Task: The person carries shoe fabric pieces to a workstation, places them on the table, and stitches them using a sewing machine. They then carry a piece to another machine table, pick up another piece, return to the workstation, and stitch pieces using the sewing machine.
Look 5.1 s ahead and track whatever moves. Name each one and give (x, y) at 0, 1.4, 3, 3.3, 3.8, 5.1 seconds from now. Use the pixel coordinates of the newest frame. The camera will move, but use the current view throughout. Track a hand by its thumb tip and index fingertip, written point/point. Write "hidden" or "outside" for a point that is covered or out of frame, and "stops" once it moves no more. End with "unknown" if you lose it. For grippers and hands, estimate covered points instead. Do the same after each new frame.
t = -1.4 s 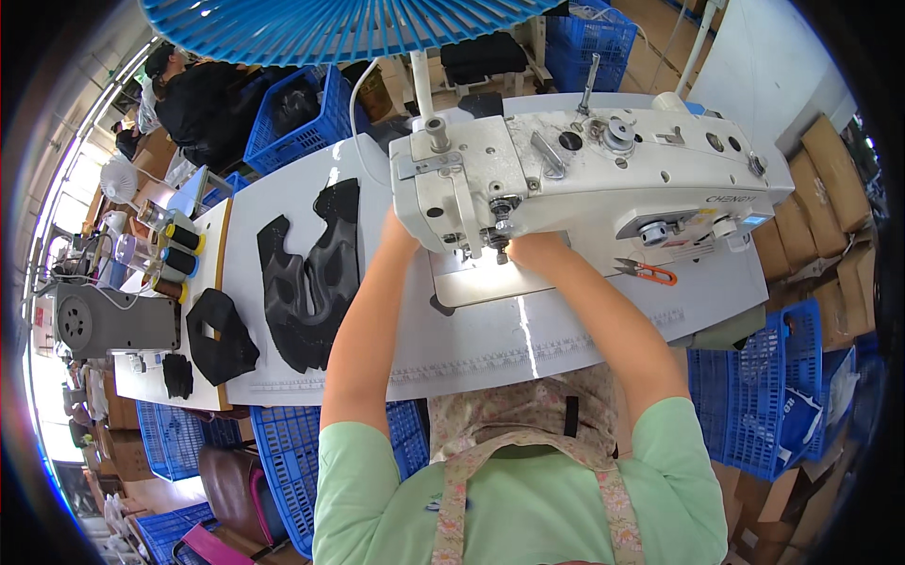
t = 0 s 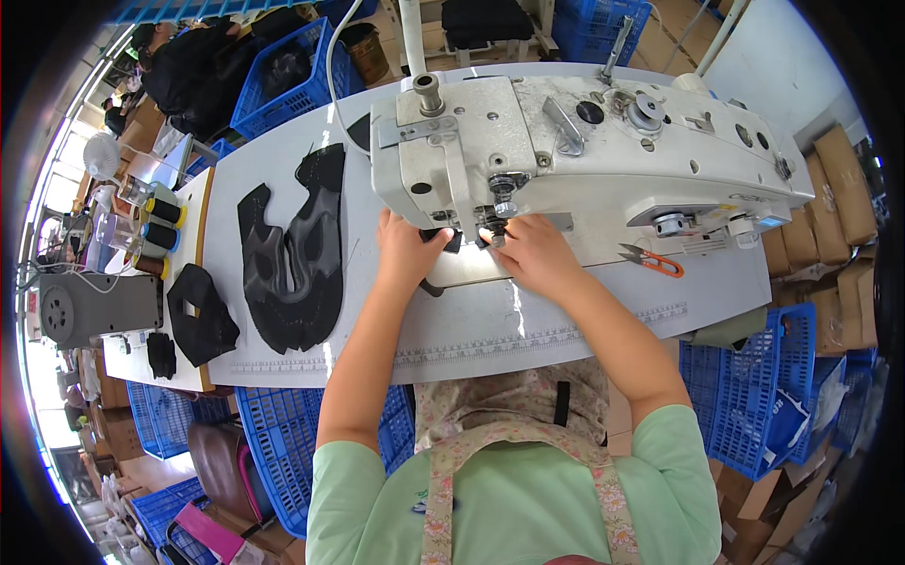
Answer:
black fabric shoe upper: (362, 136) (363, 133) (361, 128) (357, 126) (374, 86) (425, 242)
left hand: (446, 235)/(438, 216) (448, 235)/(436, 209) (444, 215)/(435, 196) (436, 213)/(430, 199) (381, 154)/(379, 143) (385, 223)/(401, 211)
right hand: (499, 255)/(496, 244) (492, 260)/(499, 254) (491, 256)/(498, 245) (489, 255)/(494, 243) (485, 236)/(494, 214) (542, 196)/(536, 176)

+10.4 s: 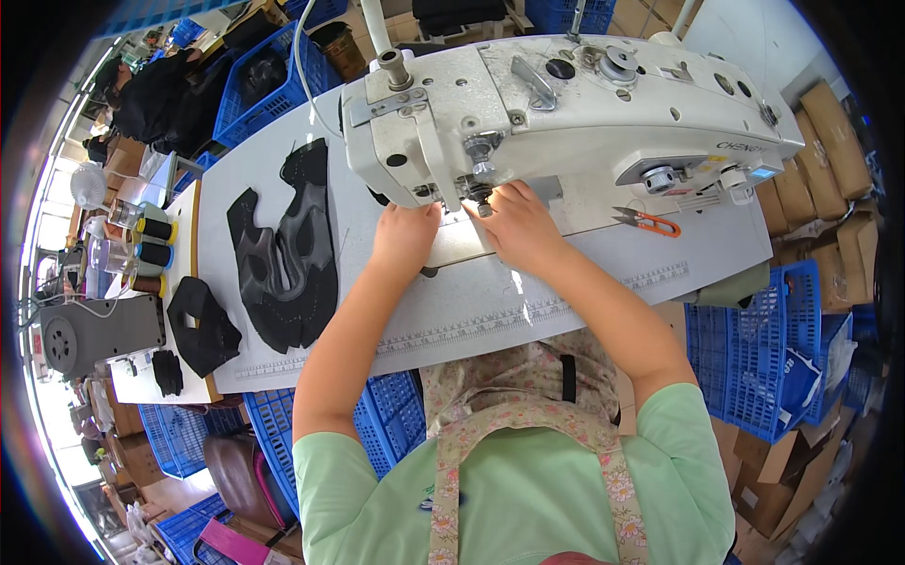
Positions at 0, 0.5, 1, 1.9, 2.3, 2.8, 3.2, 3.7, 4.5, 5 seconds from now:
black fabric shoe upper: (379, 196) (376, 195) (375, 195) (358, 111) (167, 184) (168, 303) (186, 324) stops
black fabric shoe upper: (286, 263) (286, 263) (286, 263) (286, 263) (286, 263) (286, 263) (287, 259) (338, 119) (347, 138) (337, 127)
left hand: (430, 215)/(425, 213) (430, 214)/(425, 214) (428, 214)/(422, 218) (420, 201)/(422, 193) (191, 256)/(193, 244) (188, 321)/(186, 309) (278, 301)/(251, 300) (377, 151)/(383, 139) (429, 230)/(412, 224) (431, 217)/(421, 205)
right hand: (490, 226)/(485, 220) (489, 225)/(490, 223) (478, 218)/(466, 205) (486, 216)/(489, 215) (497, 220)/(478, 206) (499, 217)/(486, 203) (496, 221)/(497, 218) (489, 208)/(500, 207) (495, 226)/(484, 220) (491, 224)/(486, 217)

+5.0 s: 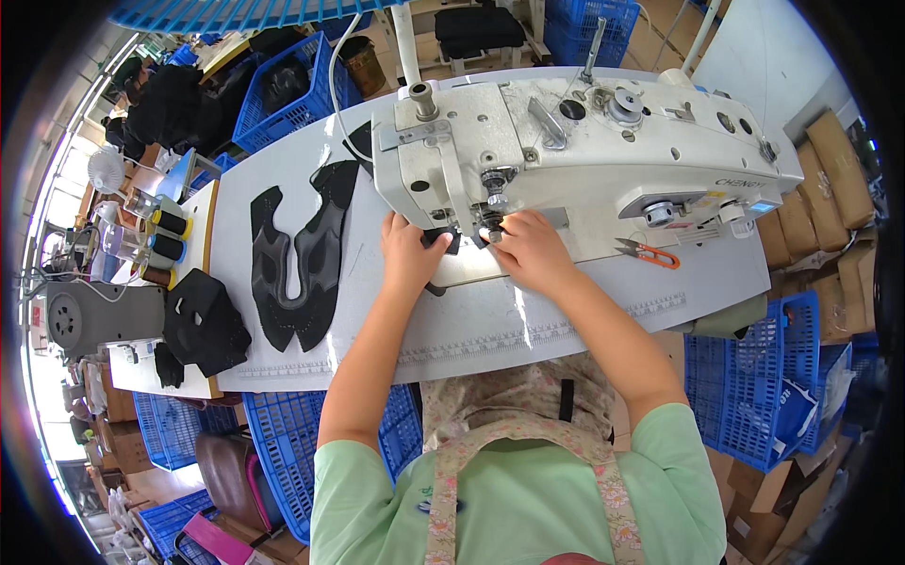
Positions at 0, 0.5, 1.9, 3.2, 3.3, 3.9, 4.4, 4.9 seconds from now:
black fabric shoe upper: (361, 145) (359, 146) (360, 139) (355, 138) (357, 137) (378, 102) (448, 73) (399, 226)
left hand: (444, 239)/(434, 227) (448, 241)/(438, 229) (444, 230)/(440, 215) (440, 229)/(436, 216) (438, 225)/(435, 212) (386, 143)/(390, 135) (377, 90)/(383, 71) (393, 201)/(392, 184)
right hand: (500, 250)/(496, 242) (500, 250)/(495, 241) (492, 259)/(492, 240) (485, 257)/(504, 253) (485, 257)/(504, 253) (495, 243)/(501, 218) (512, 164)/(512, 154) (526, 178)/(521, 172)

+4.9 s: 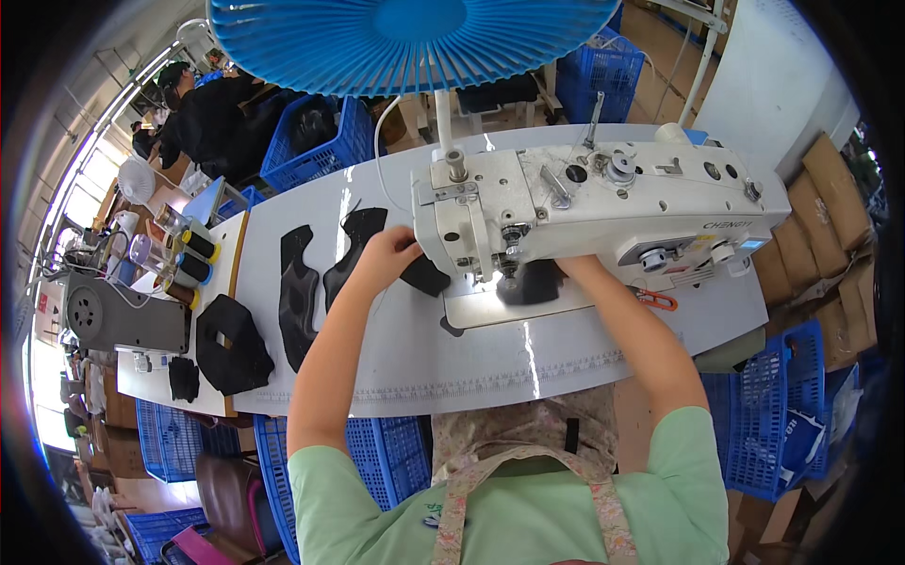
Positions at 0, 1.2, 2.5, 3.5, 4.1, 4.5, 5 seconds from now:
black fabric shoe upper: (424, 271) (430, 280) (426, 276) (428, 275) (430, 272) (428, 270) (473, 134)
left hand: (420, 248)/(420, 233) (463, 325)/(470, 301) (464, 314)/(470, 289) (467, 312)/(475, 294) (469, 308)/(472, 300) (469, 299)/(470, 291) (466, 287)/(463, 283)
right hand: (540, 232)/(536, 226) (520, 318)/(514, 306) (516, 306)/(509, 298) (517, 306)/(503, 292) (516, 304)/(501, 291) (514, 303)/(505, 294) (516, 298)/(508, 293)

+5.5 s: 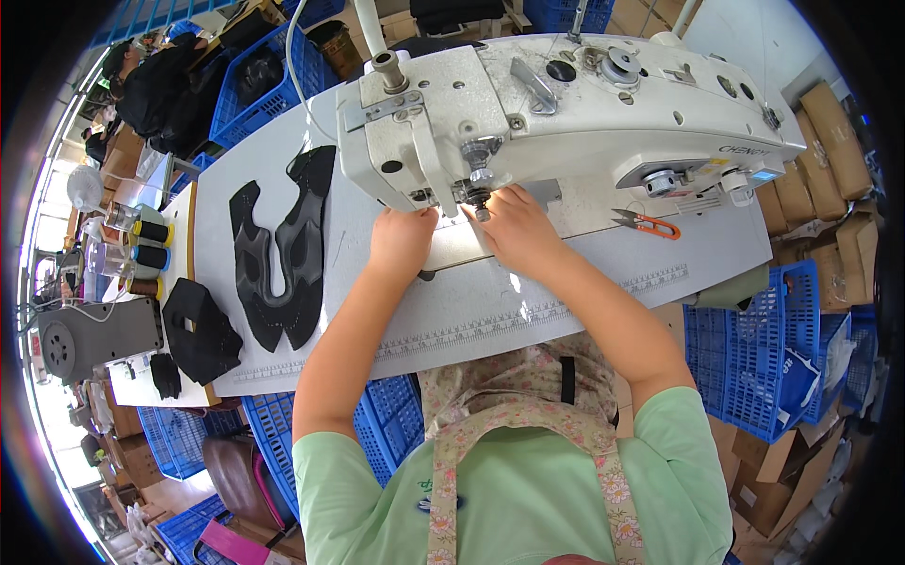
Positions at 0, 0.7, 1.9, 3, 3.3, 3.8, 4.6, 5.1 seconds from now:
black fabric shoe upper: (421, 47) (426, 46) (175, 332) (189, 329) stops
black fabric shoe upper: (280, 260) (280, 260) (280, 260) (330, 122) (332, 125) (340, 147) (334, 133) (334, 132)
left hand: (428, 221)/(424, 220) (420, 219)/(426, 209) (179, 324)/(176, 313) (399, 144)/(405, 154) (419, 182)/(413, 160) (428, 230)/(409, 211) (428, 213)/(416, 196) (429, 217)/(417, 199)
right hand: (487, 225)/(485, 222) (487, 224)/(483, 215) (499, 223)/(482, 202) (491, 201)/(499, 200) (494, 204)/(498, 205) (494, 236)/(482, 225) (487, 229)/(471, 217) (487, 237)/(472, 224)

